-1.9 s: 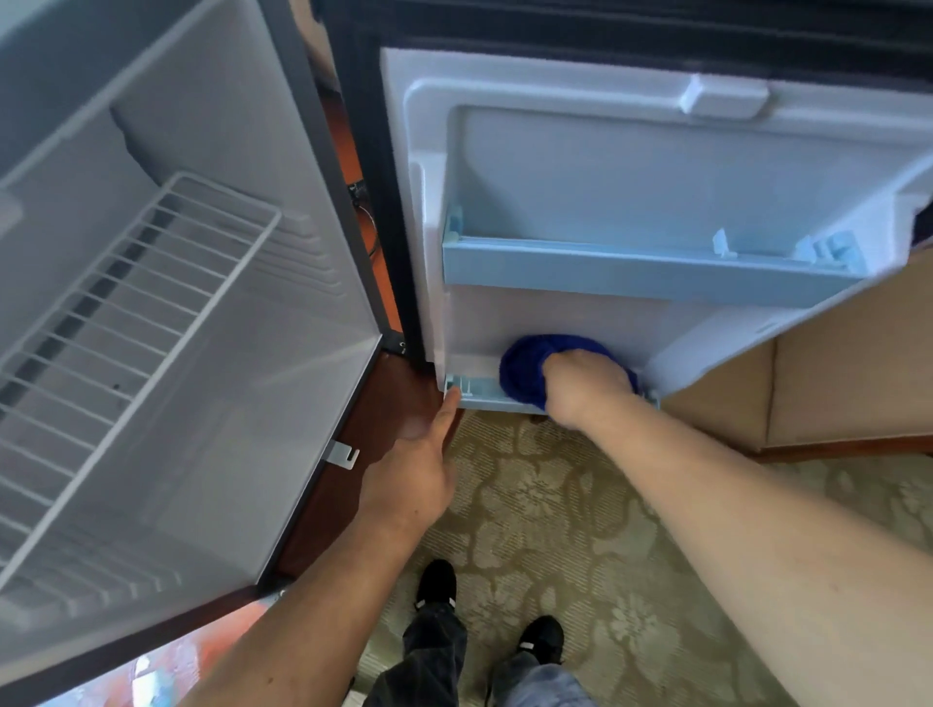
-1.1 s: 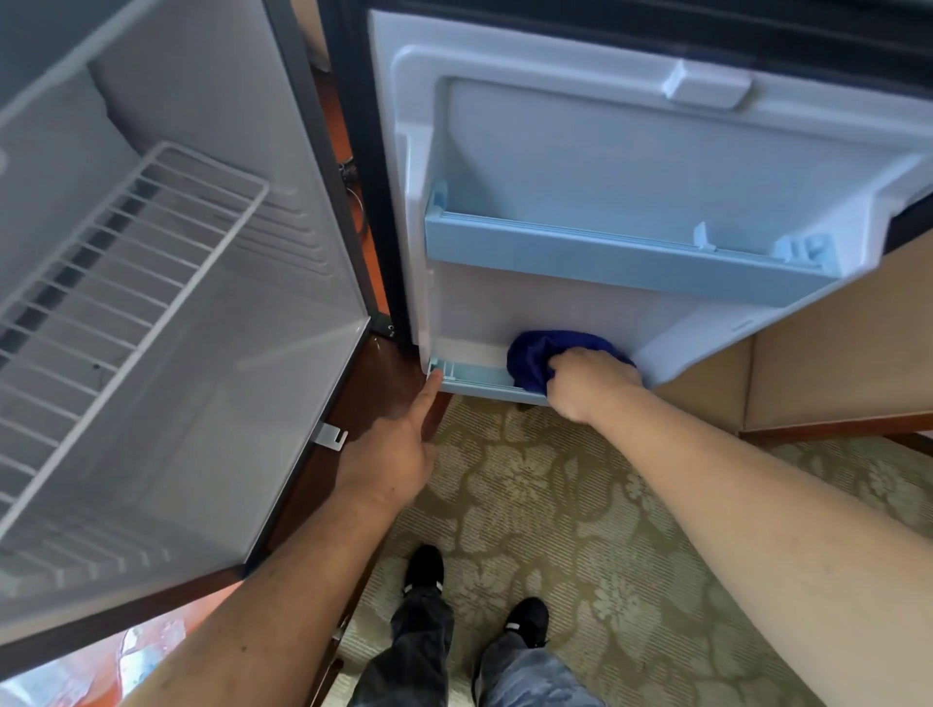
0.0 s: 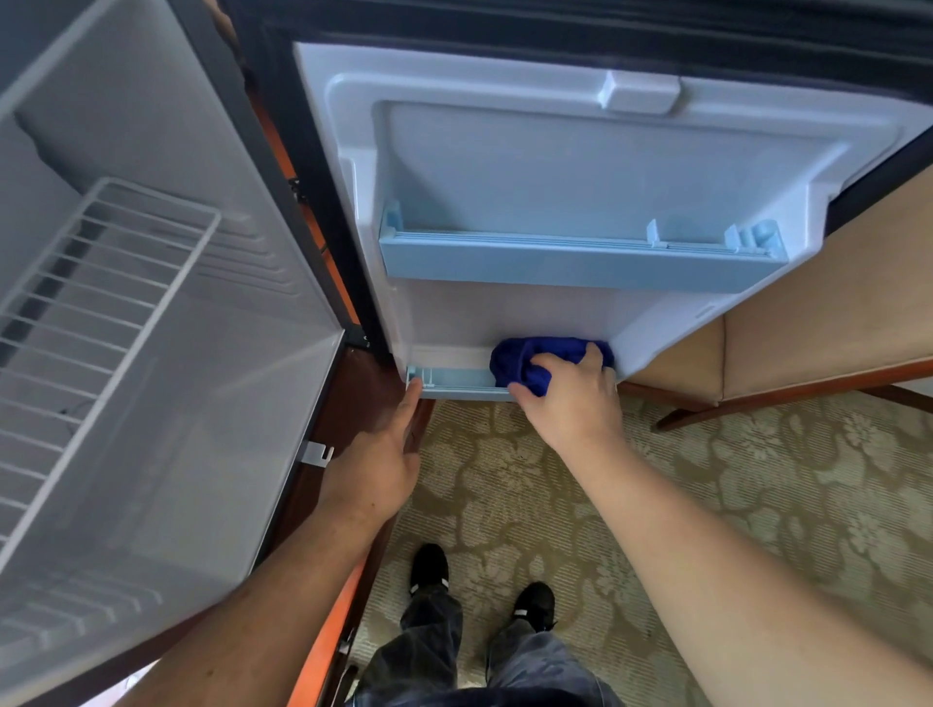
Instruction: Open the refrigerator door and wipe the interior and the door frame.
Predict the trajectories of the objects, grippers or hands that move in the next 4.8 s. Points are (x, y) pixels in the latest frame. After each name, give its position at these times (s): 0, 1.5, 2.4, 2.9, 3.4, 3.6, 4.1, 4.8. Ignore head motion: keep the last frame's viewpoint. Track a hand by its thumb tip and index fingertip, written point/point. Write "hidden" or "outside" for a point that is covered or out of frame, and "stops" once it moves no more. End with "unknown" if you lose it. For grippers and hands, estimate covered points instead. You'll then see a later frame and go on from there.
blue cleaning cloth: (545, 360) (501, 352) (483, 347) (556, 346) (509, 357) (437, 400) (216, 473) (208, 439)
left hand: (412, 448)/(412, 371) (414, 447)/(416, 369) (418, 448)/(423, 367) (421, 443)/(418, 364) (440, 441)/(419, 393) (398, 452)/(390, 426) (239, 522)/(196, 481) (242, 472)/(179, 460)
right hand: (513, 385)/(534, 363) (471, 365)/(487, 351) (450, 359)/(463, 348) (564, 354)/(570, 346) (510, 360)/(512, 355) (432, 403)/(434, 400) (230, 472)/(231, 453) (259, 454)/(217, 423)

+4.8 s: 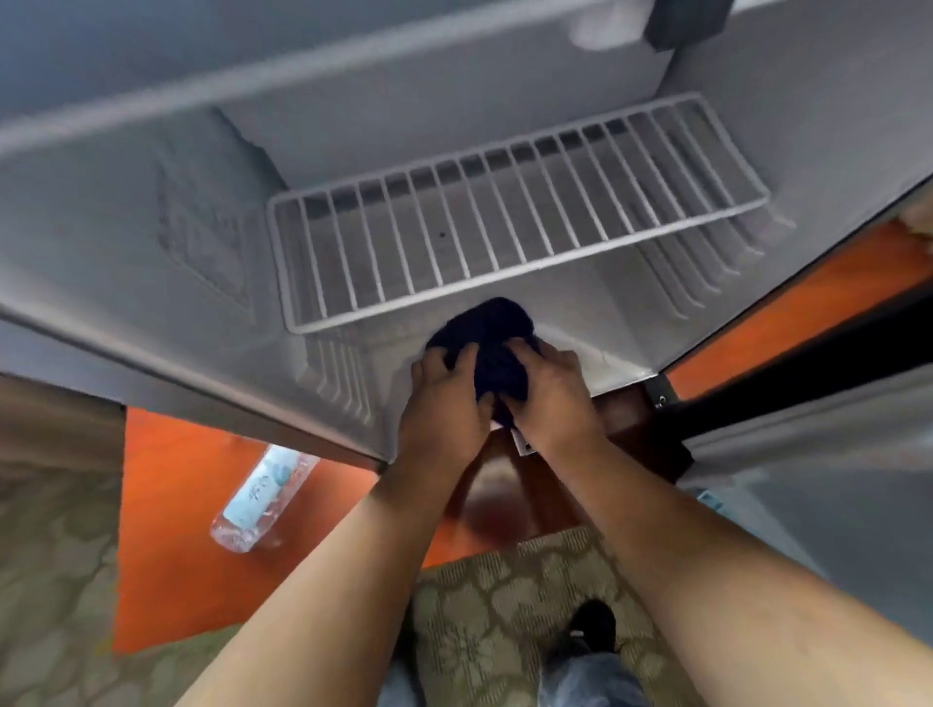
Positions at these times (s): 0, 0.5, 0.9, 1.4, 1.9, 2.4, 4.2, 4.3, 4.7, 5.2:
blue cleaning cloth: (488, 347) (442, 347) (546, 328) (546, 352) (540, 321) (556, 284) (463, 295) (527, 288) (571, 319) (444, 370)
left hand: (482, 396)/(460, 340) (464, 400)/(442, 340) (544, 364)/(535, 325) (505, 350)/(494, 312) (519, 356)/(523, 302) (527, 312)/(537, 266) (456, 336)/(447, 285) (508, 319)/(504, 271) (540, 350)/(553, 307) (447, 417)/(408, 370)
right hand: (501, 395)/(503, 342) (478, 382)/(469, 330) (567, 384)/(586, 315) (588, 380)/(589, 358) (557, 378)/(556, 321) (569, 339)/(573, 278) (506, 334)/(494, 279) (547, 333)/(547, 273) (569, 396)/(595, 321) (459, 416)/(449, 353)

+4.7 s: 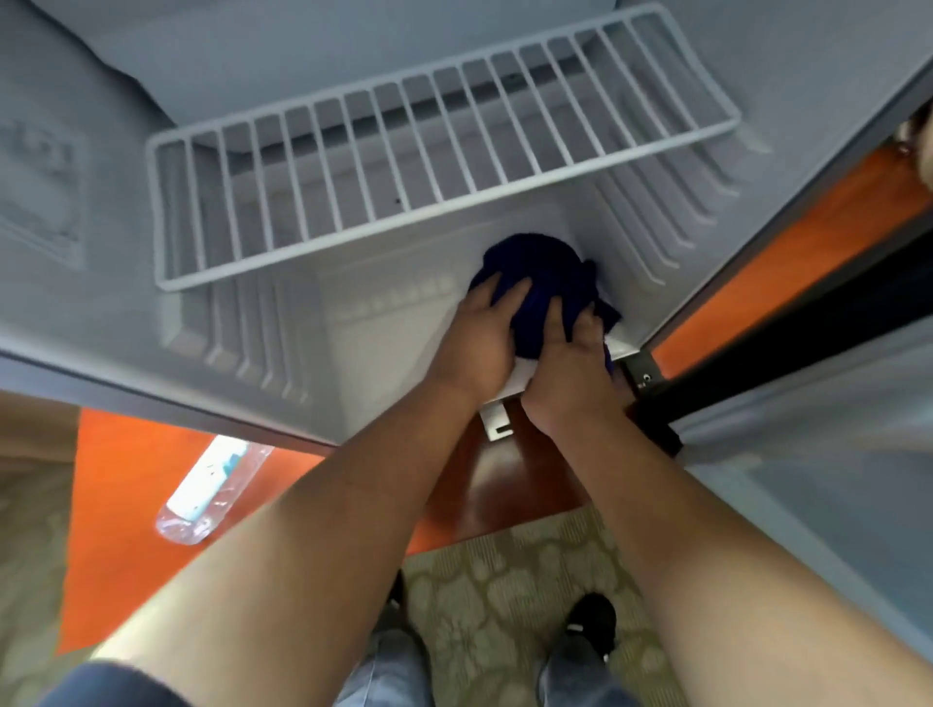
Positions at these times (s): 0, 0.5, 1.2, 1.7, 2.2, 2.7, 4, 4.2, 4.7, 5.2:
blue cleaning cloth: (542, 289) (404, 347) (533, 197) (355, 228) (468, 185) (587, 183) (596, 265) (586, 276) (347, 276) (307, 361)
left hand: (508, 324)/(523, 277) (407, 398)/(364, 348) (520, 221)/(512, 177) (360, 251)/(354, 235) (476, 215)/(473, 191) (574, 243)/(596, 189) (581, 323)/(602, 313) (549, 323)/(577, 303) (369, 342)/(338, 256) (341, 496)/(298, 375)
right hand: (542, 374)/(568, 291) (420, 397)/(409, 328) (531, 228)/(558, 192) (359, 237)/(339, 228) (491, 189)/(484, 161) (582, 271)/(627, 209) (595, 328)/(608, 286) (586, 332)/(592, 296) (362, 274)/(356, 266) (316, 362)/(295, 348)

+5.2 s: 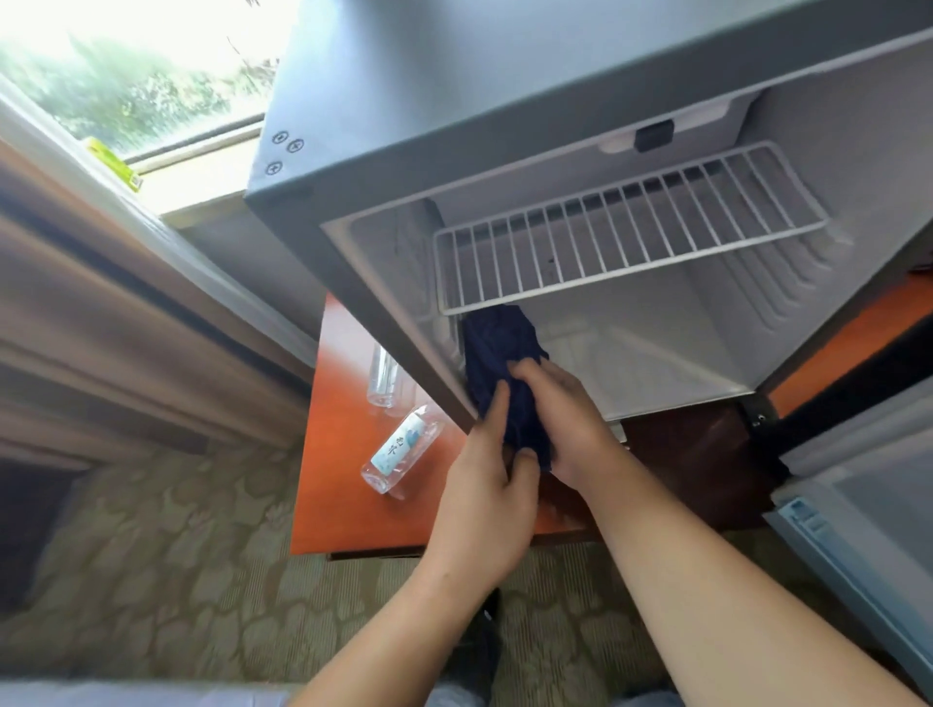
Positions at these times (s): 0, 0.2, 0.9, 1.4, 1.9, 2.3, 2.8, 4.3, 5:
blue cleaning cloth: (503, 367) (503, 358) (495, 330) (514, 389) (497, 414) (438, 336) (434, 318) outside outside
left hand: (520, 452)/(501, 374) (509, 452)/(486, 372) (514, 430)/(498, 368) (511, 480)/(533, 453) (466, 492)/(505, 443) (377, 449)/(410, 385) (427, 441)/(446, 362) outside outside
right hand: (505, 369)/(492, 359) (495, 355)/(488, 342) (484, 326)/(483, 314) (507, 402)/(498, 401) (487, 405)/(484, 403) (412, 326)/(424, 324) (430, 305)/(419, 307) outside outside

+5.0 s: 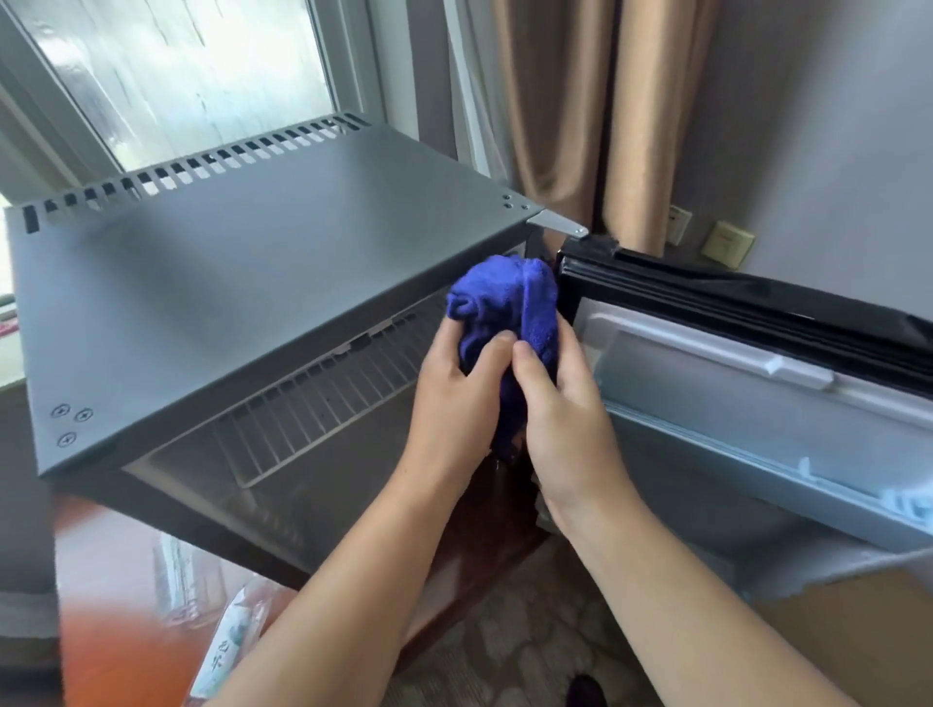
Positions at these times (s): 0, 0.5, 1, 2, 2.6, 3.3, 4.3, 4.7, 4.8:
blue cleaning cloth: (506, 324) (578, 201) (655, 259) (642, 262) outside outside (925, 454) outside outside
mini fridge door: (751, 466) (751, 466) (751, 466) (745, 485) (832, 531) (854, 575) (837, 588) (871, 607) (867, 601)
left hand: (505, 339)/(512, 316) (566, 198)/(568, 143) (695, 248)/(681, 241) (672, 250)/(650, 210) outside outside outside outside outside
right hand: (515, 340)/(520, 290) (648, 254)/(617, 223) (822, 282)/(784, 257) outside outside outside outside outside outside

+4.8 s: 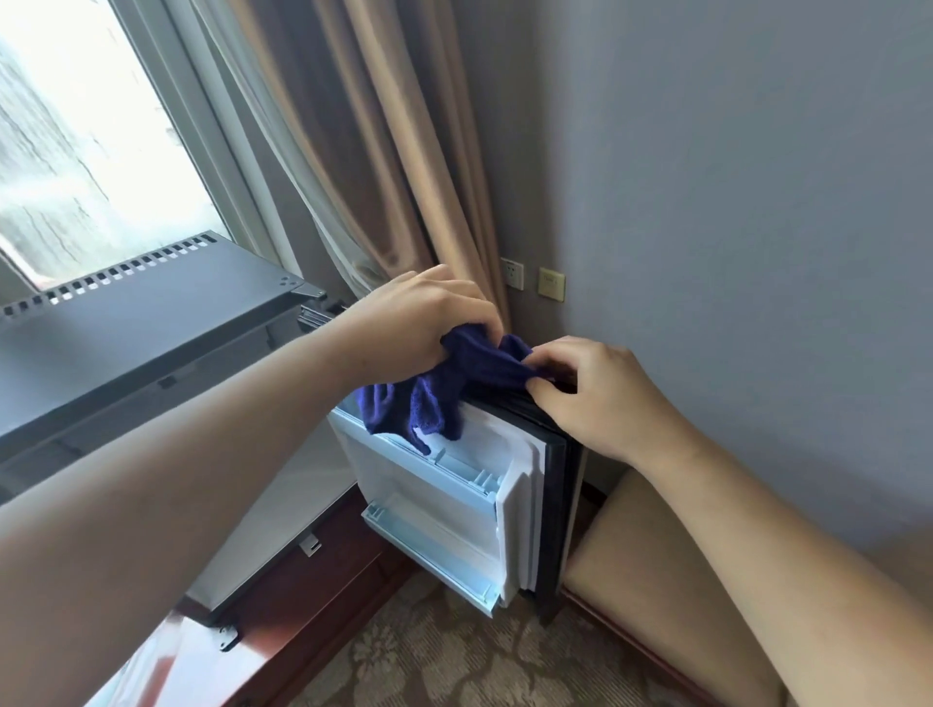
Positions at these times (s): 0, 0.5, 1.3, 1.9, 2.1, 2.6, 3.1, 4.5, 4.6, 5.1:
blue cleaning cloth: (445, 379) (457, 381) (438, 368) (443, 375) (385, 361) (303, 325) (309, 333) (415, 432) (393, 412) (322, 342)
mini fridge door: (440, 478) (434, 475) (427, 463) (429, 480) (398, 479) (353, 473) (343, 489) (354, 529) (354, 520) (344, 478)
left hand: (441, 339)/(495, 345) (466, 333)/(522, 347) (448, 328)/(501, 338) (435, 332)/(489, 333) (377, 313)/(430, 316) (305, 271)/(345, 289) (309, 292)/(352, 308) (397, 401)/(445, 382) (386, 380)/(428, 365) (318, 308)/(351, 304)
right hand: (535, 382)/(518, 373) (521, 402)/(518, 380) (520, 395)/(520, 372) (497, 406)/(475, 386) (420, 379)/(416, 356) (300, 339)/(328, 331) (314, 353)/(341, 336) (414, 483)/(441, 442) (414, 469)/(439, 429) (324, 372)/(356, 335)

